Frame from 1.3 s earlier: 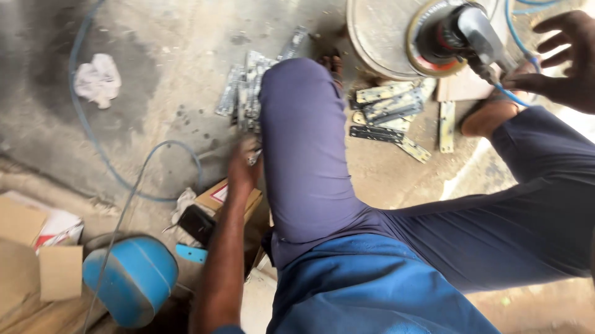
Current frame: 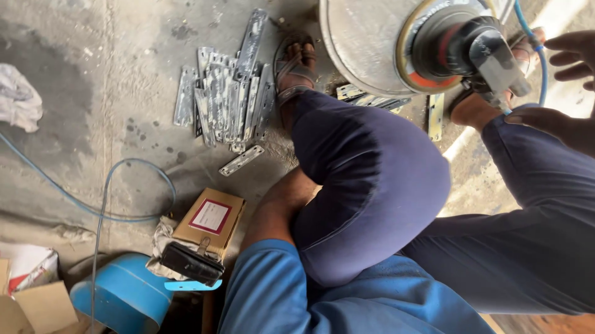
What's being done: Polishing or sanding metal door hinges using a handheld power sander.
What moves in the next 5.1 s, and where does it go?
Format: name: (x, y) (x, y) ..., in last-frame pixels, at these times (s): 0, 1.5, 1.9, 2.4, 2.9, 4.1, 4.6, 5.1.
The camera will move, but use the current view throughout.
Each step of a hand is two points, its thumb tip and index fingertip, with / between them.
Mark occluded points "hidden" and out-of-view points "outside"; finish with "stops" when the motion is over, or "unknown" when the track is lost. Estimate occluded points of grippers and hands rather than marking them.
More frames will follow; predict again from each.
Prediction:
handheld orbital power sander: (457, 50) (479, 35) (525, 47) (498, 78) (463, 92) (462, 61) (451, 65) (438, 63)
black hinge plate with cream patches: hidden (463, 230) (414, 121) (431, 103) (430, 112) (420, 124) (419, 123) (422, 131)
left hand: (287, 176)/(280, 168) (289, 136)/(294, 119) (364, 109)/(361, 108) (384, 116)/(371, 117) (390, 122)/(377, 128) (394, 123)/(378, 123) (393, 122)/(378, 120) (388, 123)/(374, 121)
right hand: (514, 123)/(554, 48) (499, 104)/(583, 40) (558, 101)/outside (515, 108)/(569, 55) (484, 122)/(536, 78) (485, 101)/(531, 43) (488, 109)/(517, 49) (473, 108)/(504, 52)

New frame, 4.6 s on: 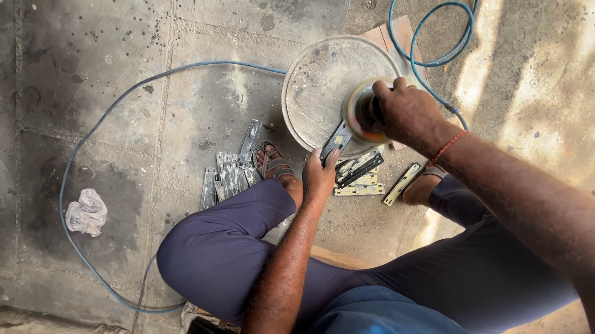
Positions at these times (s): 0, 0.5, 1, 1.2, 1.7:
handheld orbital power sander: (370, 110) (365, 110) (355, 119) (366, 105) (362, 109)
black hinge plate with cream patches: (338, 140) (336, 143) (326, 151) (330, 145) (327, 143)
left hand: (337, 150)/(331, 154) (335, 153)/(328, 156) (329, 157)/(324, 159) (327, 156)/(317, 156) (327, 154)/(310, 152)
right hand: (389, 127)/(385, 89) (379, 128)/(379, 92) (363, 132)/(361, 98) (368, 122)/(373, 85) (367, 119)/(368, 86)

